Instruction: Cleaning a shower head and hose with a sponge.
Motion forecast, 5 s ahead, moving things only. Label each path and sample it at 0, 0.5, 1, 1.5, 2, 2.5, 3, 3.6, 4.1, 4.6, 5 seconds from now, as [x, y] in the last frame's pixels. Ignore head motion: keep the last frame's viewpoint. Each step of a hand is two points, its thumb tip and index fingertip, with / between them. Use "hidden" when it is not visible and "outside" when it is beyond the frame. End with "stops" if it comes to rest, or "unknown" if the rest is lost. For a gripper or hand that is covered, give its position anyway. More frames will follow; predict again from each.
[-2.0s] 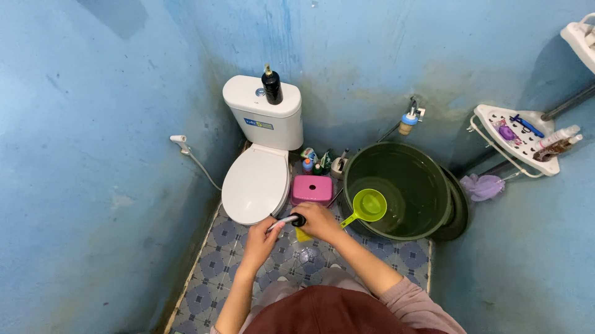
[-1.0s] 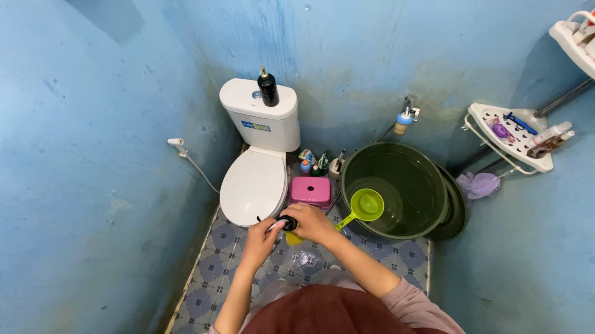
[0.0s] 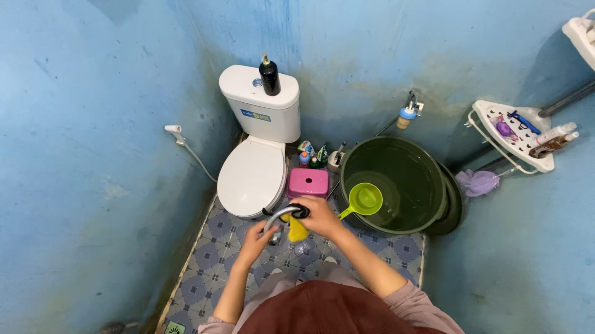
chrome shower head with metal hose: [273, 220] [280, 217] [283, 215] [276, 218] [277, 218] [284, 214] [285, 214] [271, 215] [273, 218] [272, 220] [274, 223]
yellow and gray cleaning cloth: [297, 222] [298, 220] [304, 218] [291, 222] [292, 221] [302, 219] [306, 216] [292, 216] [287, 209] [285, 203] [287, 219]
left hand: [276, 228]/[276, 228] [280, 220]/[276, 221] [283, 218]/[274, 223] [282, 217]/[274, 222] [284, 215]/[275, 222] [285, 216]/[278, 221] [284, 217]/[275, 224] [282, 233]/[272, 235] stops
right hand: [294, 216]/[290, 204] [292, 217]/[289, 209] [298, 214]/[297, 204] [287, 218]/[283, 208] [286, 217]/[284, 207] [297, 215]/[295, 205] [302, 213]/[300, 203] [292, 214]/[288, 199] [288, 216]/[281, 204] [289, 218]/[280, 206] [281, 225]/[282, 215]

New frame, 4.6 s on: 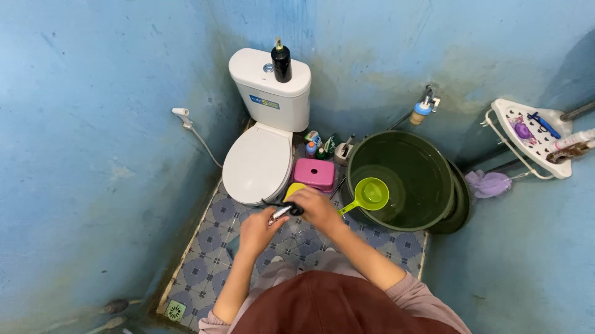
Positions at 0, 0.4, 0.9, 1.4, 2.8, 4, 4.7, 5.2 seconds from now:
chrome shower head with metal hose: [280, 213] [282, 217] [285, 212] [288, 207] [271, 243] [291, 205] [302, 203] [301, 201]
yellow and gray cleaning cloth: [295, 198] [295, 214] [304, 207] [307, 203] [278, 195] [305, 219] [327, 177] [327, 177]
left hand: [288, 219]/[275, 216] [289, 223]/[281, 217] [288, 221]/[277, 216] [289, 217]/[277, 215] [247, 188]/[270, 186] [288, 216]/[287, 193] [300, 217]/[291, 218] [297, 217]/[287, 218]
right hand: [297, 213]/[289, 200] [289, 219]/[291, 209] [296, 211]/[300, 203] [294, 204]/[301, 195] [271, 232]/[261, 206] [305, 225]/[305, 210] [317, 187]/[310, 175] [320, 186]/[313, 176]

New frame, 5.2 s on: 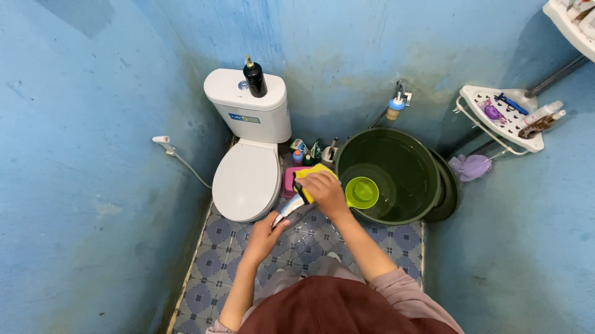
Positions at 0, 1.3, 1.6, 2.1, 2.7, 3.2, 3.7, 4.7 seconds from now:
chrome shower head with metal hose: [291, 205] [296, 211] [299, 211] [322, 184] [331, 189] [316, 195] [327, 182] [330, 181]
yellow and gray cleaning cloth: [312, 178] [314, 179] [316, 181] [299, 201] [307, 198] [343, 184] [320, 181] [316, 194]
left hand: [288, 222]/[279, 224] [291, 224]/[286, 227] [293, 225]/[288, 228] [287, 224]/[287, 222] [298, 225]/[294, 222] [299, 221]/[294, 223] [315, 214]/[308, 219] [312, 228]/[311, 220]
right hand: [307, 188]/[298, 179] [312, 202]/[298, 188] [310, 211]/[302, 191] [288, 247]/[282, 214] [294, 224]/[294, 209] [362, 164]/[341, 166] [341, 173]/[324, 174] [325, 189]/[333, 185]

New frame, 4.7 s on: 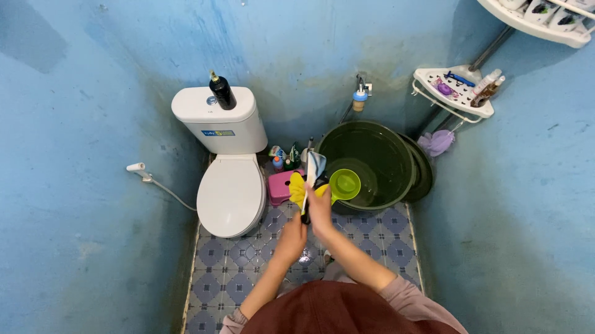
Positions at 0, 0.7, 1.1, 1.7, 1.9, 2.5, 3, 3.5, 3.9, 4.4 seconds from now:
chrome shower head with metal hose: [311, 176] [311, 186] [314, 187] [296, 188] [290, 173] [328, 167] [348, 120] [337, 89] [350, 17] outside
yellow and gray cleaning cloth: [300, 191] [294, 207] [295, 198] [303, 166] [315, 169] [308, 157] [311, 174] [318, 159] [313, 114] [339, 28]
left hand: [303, 224]/[301, 218] [284, 215]/[290, 223] [279, 210]/[287, 206] [306, 193]/[299, 199] [306, 177]/[299, 183] [323, 176]/[319, 162] [314, 167]/[308, 150] [322, 141]/[321, 138] [320, 97]/[318, 96] [352, 6]/[350, 4]
right hand: [309, 184]/[315, 180] [322, 193]/[304, 190] [294, 197]/[306, 185] [306, 175]/[316, 154] [309, 169]/[316, 152] [330, 157]/[331, 155] [341, 122]/[343, 111] [332, 94]/[338, 72] [341, 31]/[350, 15] outside

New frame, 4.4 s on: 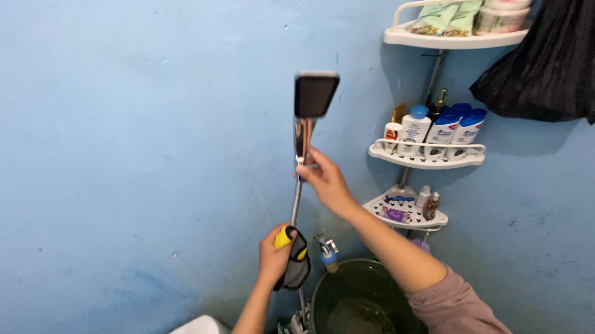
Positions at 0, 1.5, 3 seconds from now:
chrome shower head with metal hose: [310, 116] hidden [297, 147]
yellow and gray cleaning cloth: [293, 257] [284, 65] [273, 97]
left hand: [295, 232]/[291, 227] [293, 36]/[282, 37] [275, 65]/[270, 72]

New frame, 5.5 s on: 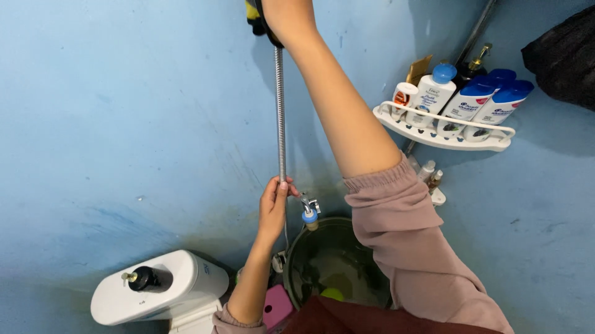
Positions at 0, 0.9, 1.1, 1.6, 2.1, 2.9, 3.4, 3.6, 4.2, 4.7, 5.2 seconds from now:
chrome shower head with metal hose: [281, 121] [288, 188] [288, 117] [288, 141] [285, 138] [287, 121] [286, 155] [285, 160] [278, 129] [283, 173] [285, 184]
yellow and gray cleaning cloth: hidden [279, 136] [280, 158] [285, 207] [277, 203] [280, 161] [258, 57] [263, 63] [275, 192] [265, 90] [268, 113]
left hand: [285, 183]/[293, 181] [289, 212]/[295, 211] [289, 219]/[295, 217] [289, 234]/[289, 234] [288, 229]/[289, 233] [288, 227]/[293, 229] [289, 227]/[295, 230] [288, 226]/[293, 229] [286, 225]/[291, 225] [284, 228]/[290, 230] [282, 230]/[288, 232]

